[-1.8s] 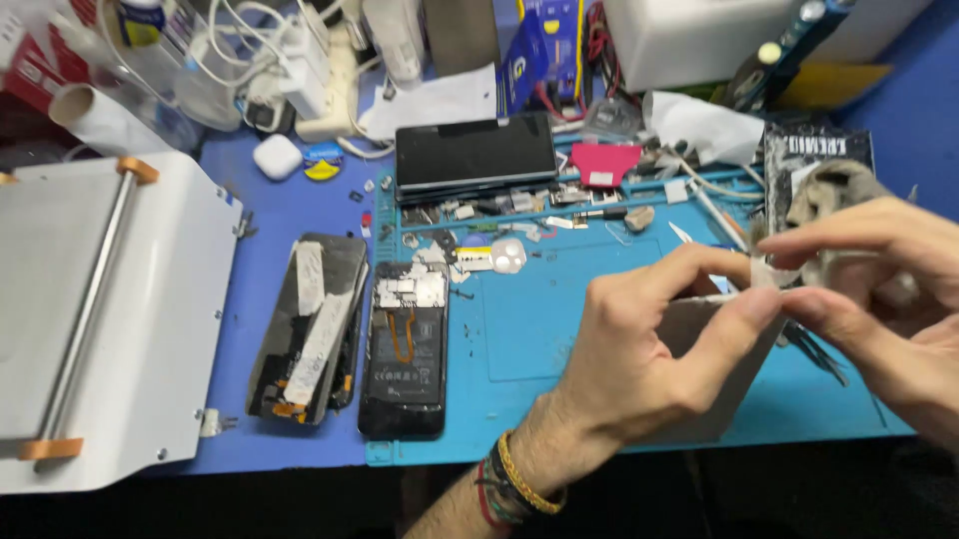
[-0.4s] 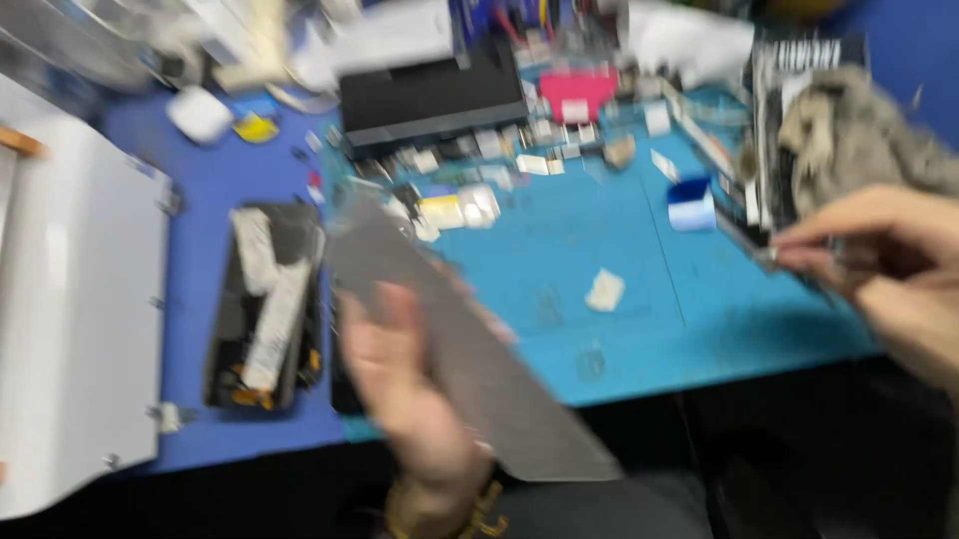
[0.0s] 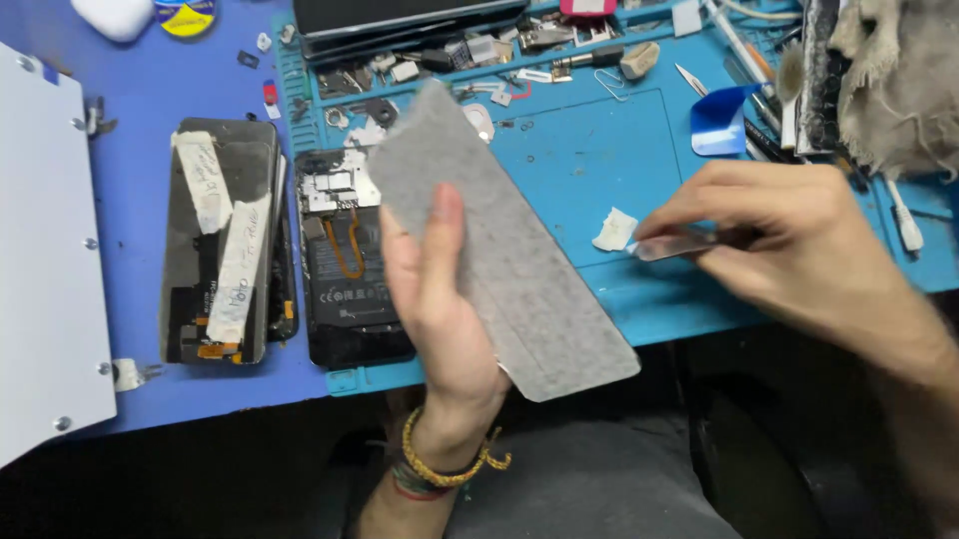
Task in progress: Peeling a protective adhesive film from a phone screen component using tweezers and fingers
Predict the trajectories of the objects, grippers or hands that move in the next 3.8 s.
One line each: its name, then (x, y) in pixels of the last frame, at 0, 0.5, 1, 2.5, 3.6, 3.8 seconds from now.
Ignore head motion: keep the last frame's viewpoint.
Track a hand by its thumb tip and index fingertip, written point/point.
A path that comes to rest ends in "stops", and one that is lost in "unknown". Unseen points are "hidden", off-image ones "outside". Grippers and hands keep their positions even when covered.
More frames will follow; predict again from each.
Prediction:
grey film-backed phone screen panel: (502, 252) (568, 280) (699, 270) (749, 315) (692, 331) (683, 301)
flat metal tweezers: (692, 243) (663, 240) outside (819, 171) (849, 89) (855, 73)
small white film scrap: hidden hidden hidden hidden (773, 226) (730, 172)
left hand: (446, 204)/(421, 144) (555, 217)/(541, 184) (714, 265)/(688, 247) (752, 332)/(738, 284) (729, 305)/(714, 277) (712, 275)/(699, 243)
right hand: (666, 244)/(650, 242) (638, 239)/(641, 212) (807, 152)/(772, 170) (789, 235)/(778, 250) (787, 146)/(751, 124) (772, 115)/(741, 108)

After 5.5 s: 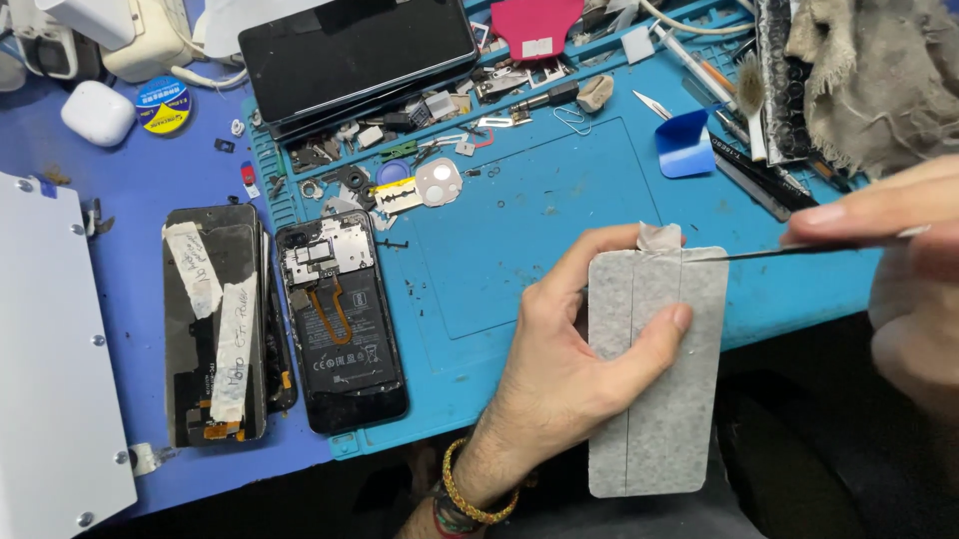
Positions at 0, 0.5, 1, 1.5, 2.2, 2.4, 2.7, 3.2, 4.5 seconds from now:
flat metal tweezers: (802, 249) (757, 295) (752, 307) (763, 290) (754, 290) (767, 282) (764, 289) (754, 284) (763, 278)
right hand: (934, 248)/(846, 241) (838, 351)/(784, 292) (782, 361)/(780, 321) (913, 335)/(801, 292) (830, 312)/(748, 282) (856, 330)/(834, 292) (829, 322)/(772, 278) (824, 330)/(852, 308) (825, 311)/(820, 268)

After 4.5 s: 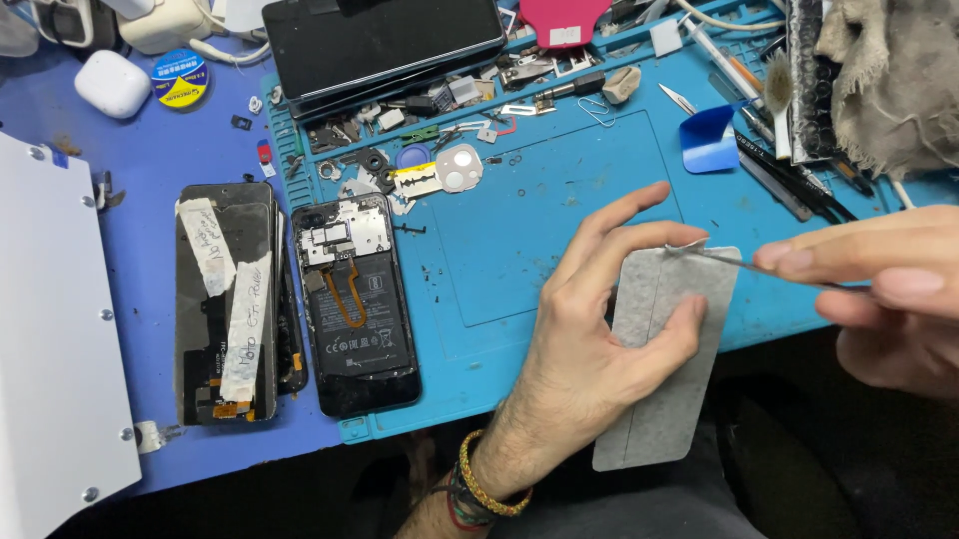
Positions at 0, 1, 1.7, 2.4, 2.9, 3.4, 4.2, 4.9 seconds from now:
grey film-backed phone screen panel: (664, 359) (688, 342) (690, 359) (683, 356) (684, 357) (676, 363) stops
flat metal tweezers: (787, 274) (781, 264) (807, 285) (863, 244) (841, 251) (824, 296) (834, 290) (892, 169)
small white film scrap: (685, 246) (700, 248) (705, 244) (711, 239) (704, 240) (703, 253) (703, 255) (702, 226)
left hand: (693, 301)/(697, 242) (714, 316)/(715, 240) (714, 315)/(723, 251) (709, 295)/(708, 237) (711, 303)/(712, 239) (704, 304)/(705, 251) (701, 304)/(701, 250) (700, 303)/(699, 226)
right hand: (846, 309)/(848, 264) (812, 272)/(843, 252) (752, 277)/(746, 239) (921, 237)/(880, 217) (921, 262)/(950, 212) (814, 306)/(779, 263) (806, 305)/(813, 269) (871, 163)/(805, 147)

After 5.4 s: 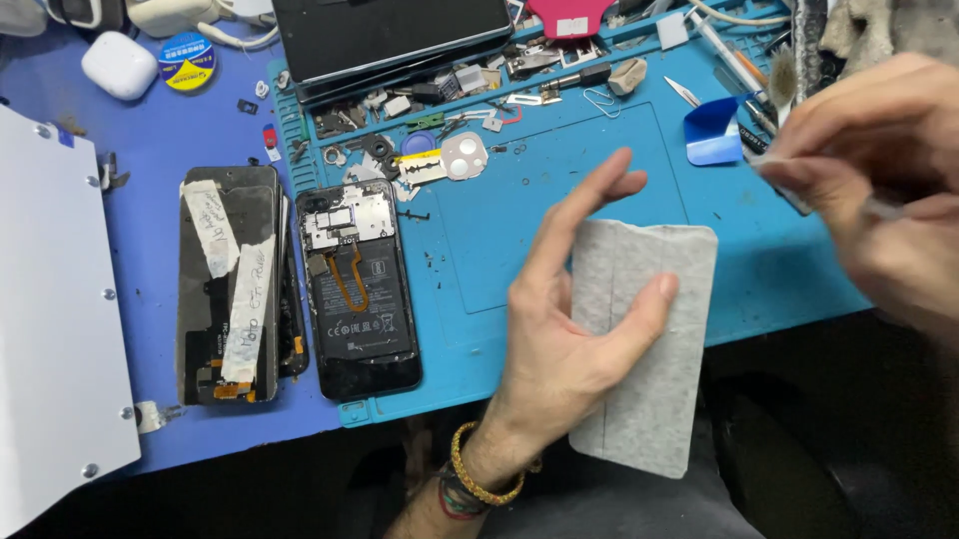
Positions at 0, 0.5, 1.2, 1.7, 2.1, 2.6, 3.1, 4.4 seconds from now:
grey film-backed phone screen panel: (641, 344) (544, 306) (564, 324) (566, 338) (508, 371) (502, 359) (507, 348) (514, 335)
flat metal tweezers: (832, 187) (651, 249) (841, 247) (724, 228) (661, 191) (660, 184) (846, 191) (701, 250)
crumpled white film scrap: hidden (601, 242) (774, 218) (675, 201) (604, 189) (616, 204) (783, 195) (665, 238)
left hand: (664, 278)/(606, 162) (513, 242)/(412, 190) (549, 258)/(452, 204) (531, 269)/(437, 218) (408, 308)/(368, 261) (419, 295)/(373, 250) (436, 290)/(384, 246) (441, 287)/(381, 246)
right hand: (739, 166)/(770, 181) (633, 245)/(612, 245) (791, 214)/(866, 282) (720, 215)/(717, 209) (617, 177)/(624, 175) (614, 188)/(610, 188) (812, 198)/(784, 168) (696, 263)/(687, 227)

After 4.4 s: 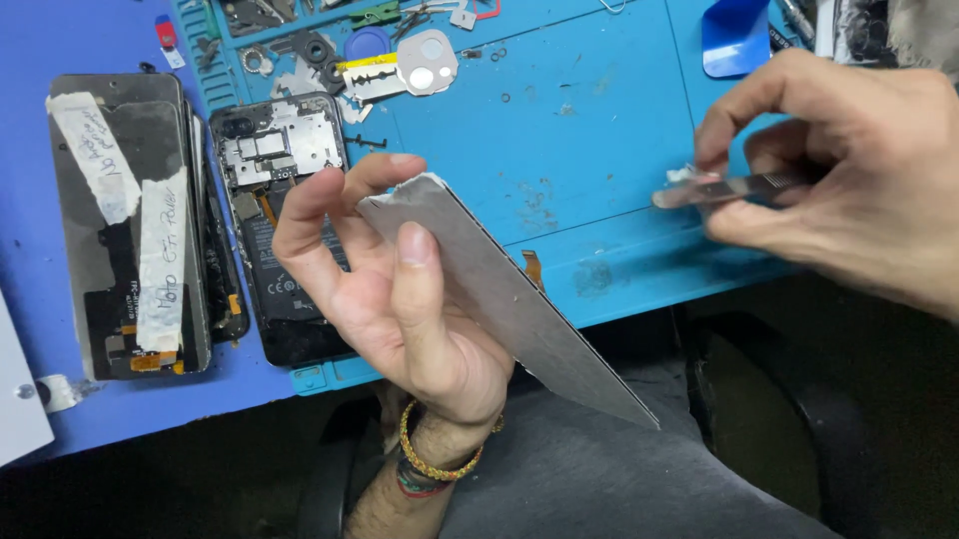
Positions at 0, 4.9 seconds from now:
flat metal tweezers: (727, 189) (568, 88)
right hand: (717, 205)/(713, 160) outside

